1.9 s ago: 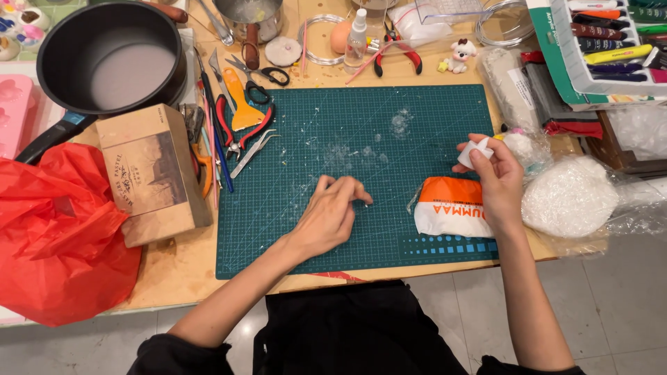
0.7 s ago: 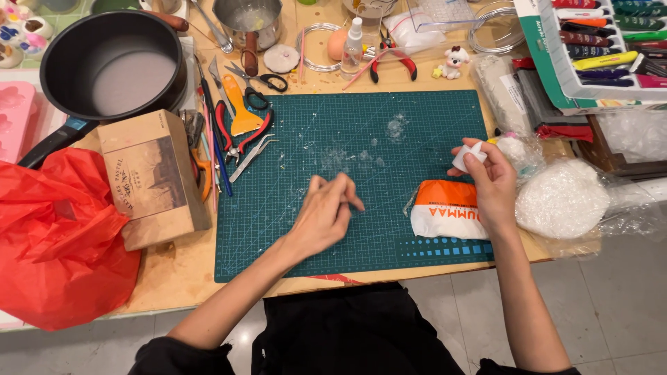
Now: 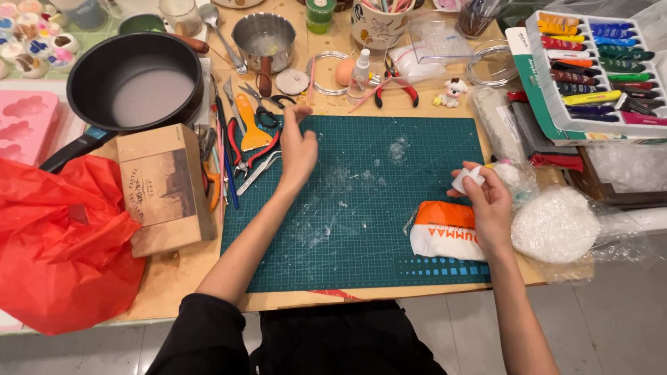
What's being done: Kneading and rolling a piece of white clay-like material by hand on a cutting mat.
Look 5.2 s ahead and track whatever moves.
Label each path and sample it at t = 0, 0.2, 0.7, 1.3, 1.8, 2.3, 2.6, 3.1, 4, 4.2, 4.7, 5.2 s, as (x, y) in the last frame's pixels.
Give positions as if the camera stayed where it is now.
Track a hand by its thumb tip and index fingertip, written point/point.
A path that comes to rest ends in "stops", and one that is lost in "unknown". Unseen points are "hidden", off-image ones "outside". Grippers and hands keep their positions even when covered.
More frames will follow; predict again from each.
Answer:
small white jar: (467, 179) (463, 179) (378, 176) (321, 152) stops
orange and white clay packet: (450, 230) (450, 230) (450, 230) (452, 232) (415, 162) (407, 180) (405, 182) (382, 175) (391, 180) (399, 171) (398, 177) (393, 176)
left hand: (310, 137)/(310, 114) (347, 148)/(345, 139) (400, 184)/(391, 150) (342, 157)/(328, 117) (407, 165)/(412, 159) (382, 166)/(377, 161) (378, 181)/(382, 159) (362, 181)/(368, 161) (362, 180)/(362, 169) (369, 171)/(371, 159) (367, 189)/(373, 172) (357, 182)/(369, 167)
right hand: (468, 178)/(463, 165) (462, 178)/(461, 163) (387, 191)/(403, 147) (459, 260)/(456, 200) (388, 184)/(423, 142) (377, 186)/(412, 145) (376, 188)/(407, 156) (364, 195)/(399, 144) (378, 192)/(397, 158) (381, 188)/(402, 156) (378, 190)/(399, 158) (376, 188)/(396, 158)

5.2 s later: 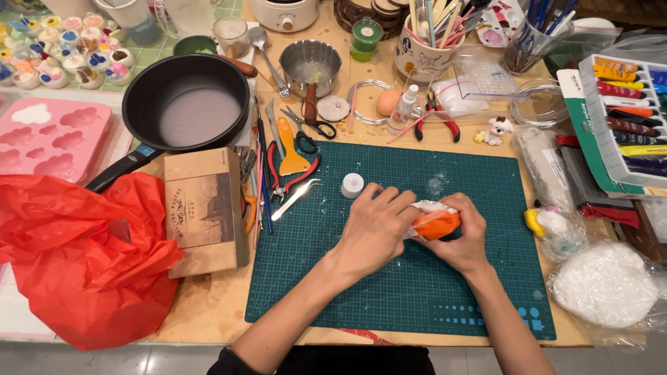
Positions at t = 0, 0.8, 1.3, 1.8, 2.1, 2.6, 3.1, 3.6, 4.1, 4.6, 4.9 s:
orange and white clay packet: (435, 221) (446, 232) (428, 232) (424, 221) (442, 232) (432, 231) (438, 229) (436, 237) (434, 238) (448, 240) (459, 246)
left hand: (401, 228)/(416, 215) (422, 254)/(429, 231) (401, 250)/(410, 229) (400, 229)/(414, 212) (420, 229)/(430, 218) (401, 236)/(412, 222) (416, 229)/(421, 222) (408, 239)/(414, 230) (407, 243)/(415, 236) (429, 249)/(431, 239) (447, 259)/(448, 245)
right hand: (415, 231)/(440, 204) (424, 237)/(438, 210) (418, 237)/(432, 207) (420, 234)/(428, 206) (442, 241)/(443, 220) (436, 246)/(443, 223) (437, 243)/(448, 225) (440, 250)/(448, 229) (439, 251)/(445, 230) (449, 250)/(457, 233) (460, 247)/(463, 230)

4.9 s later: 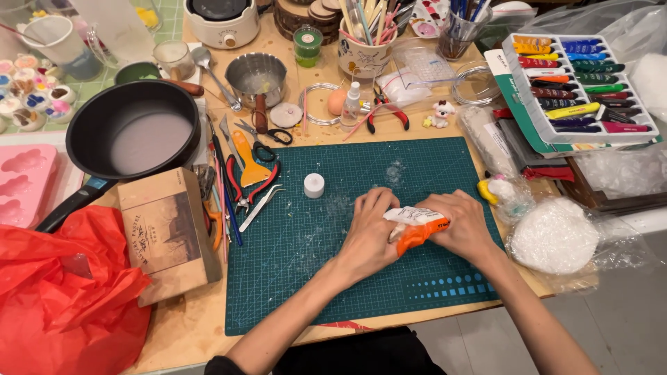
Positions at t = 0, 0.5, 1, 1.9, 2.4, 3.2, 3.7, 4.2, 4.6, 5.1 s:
orange and white clay packet: (418, 226) (463, 205) (486, 200) (477, 214) (483, 209) (482, 206) (478, 213) (465, 199) (482, 202) (488, 227)
lump of white clay: hidden (400, 215) (395, 213) (386, 209) (374, 192) (377, 206) (432, 204) (431, 179) (425, 177) (467, 239)
left hand: (407, 239)/(406, 226) (397, 214)/(395, 212) (472, 281)/(471, 252) (392, 188)/(389, 186) (371, 182)/(384, 186) (382, 199)/(380, 181) (466, 207)/(456, 203) (457, 182)/(448, 194) (449, 170)/(440, 177) (506, 246)/(486, 208)
right hand: (420, 227)/(420, 211) (453, 211)/(457, 203) (467, 202)/(476, 192) (459, 214)/(467, 201) (467, 210)/(483, 185) (497, 189)/(478, 188) (487, 199)/(477, 177) (470, 225)/(479, 199) (501, 197)/(502, 184) (498, 157)/(490, 163)

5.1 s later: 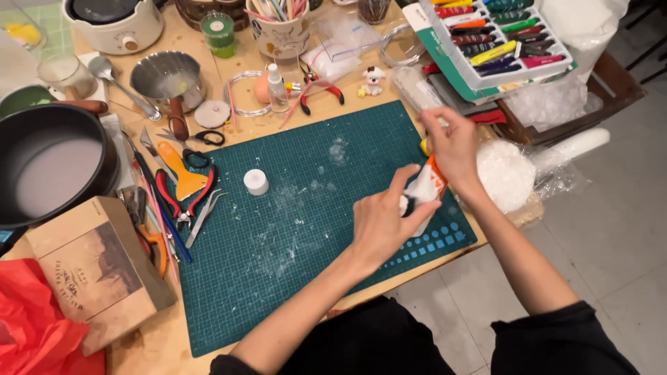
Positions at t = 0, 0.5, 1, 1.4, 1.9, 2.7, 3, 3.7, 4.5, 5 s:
orange and white clay packet: (426, 186) (431, 203) (431, 205) (434, 194) stops
lump of white clay: (403, 204) (391, 208) (345, 187) (307, 170) (259, 148) (272, 159) (272, 174) (281, 170) (271, 162) (280, 170)
left hand: (439, 203)/(416, 170) (419, 204)/(416, 195) (421, 171)/(413, 190) (432, 159)/(408, 158) (258, 138)/(261, 132) (273, 165)/(272, 141) (277, 169)/(280, 162) (270, 167)/(278, 143) (272, 174)/(266, 142) (278, 166)/(281, 160)
right hand: (423, 115)/(417, 123) (431, 208)/(443, 176) (438, 199)/(457, 190) (426, 224)/(434, 192) (306, 186)/(301, 149) (280, 180)/(275, 143) (269, 192)/(265, 146) (289, 163)/(269, 156) (276, 184)/(272, 142) (276, 182)/(272, 153)

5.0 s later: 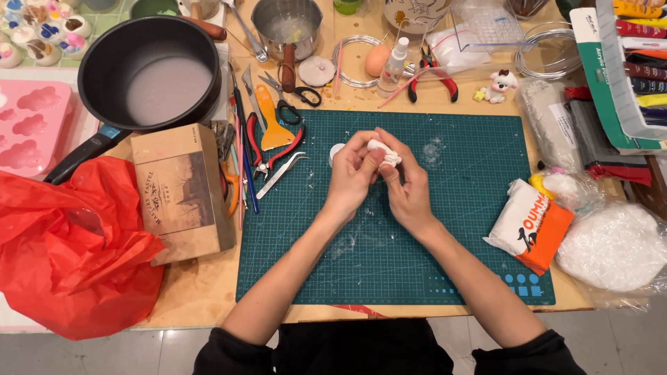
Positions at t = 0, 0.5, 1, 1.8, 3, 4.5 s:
lump of white clay: (384, 153) (391, 154) (390, 151) (390, 151) (367, 156) (394, 157)
left hand: (381, 148)/(385, 142) (372, 139)/(391, 153) (392, 168)/(394, 123) (390, 147)/(395, 126) (377, 151)/(379, 150) (390, 163)/(388, 153)
right hand: (378, 166)/(383, 132) (405, 153)/(392, 138) (406, 144)/(382, 148) (411, 150)/(375, 148) (420, 143)/(363, 167) (405, 148)/(379, 141)

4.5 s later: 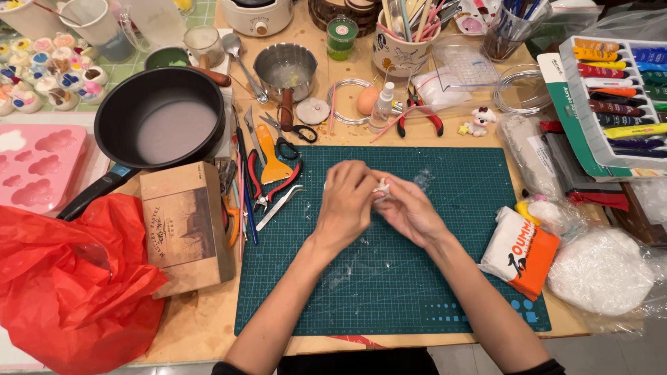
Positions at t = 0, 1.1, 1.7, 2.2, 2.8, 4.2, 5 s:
lump of white clay: (381, 189) (399, 203) (396, 198) (380, 193) (392, 177) (377, 193) (382, 183)
left hand: (378, 194)/(375, 185) (404, 219)/(403, 181) (388, 205)/(397, 188) (382, 193)/(379, 185) (380, 187)/(374, 164) (381, 198)/(377, 185) (387, 188)/(387, 163)
right hand: (392, 180)/(368, 174) (409, 172)/(387, 158) (406, 167)/(366, 164) (394, 173)/(367, 186) (392, 180)/(373, 180) (391, 185)/(364, 197) (389, 183)/(374, 183)

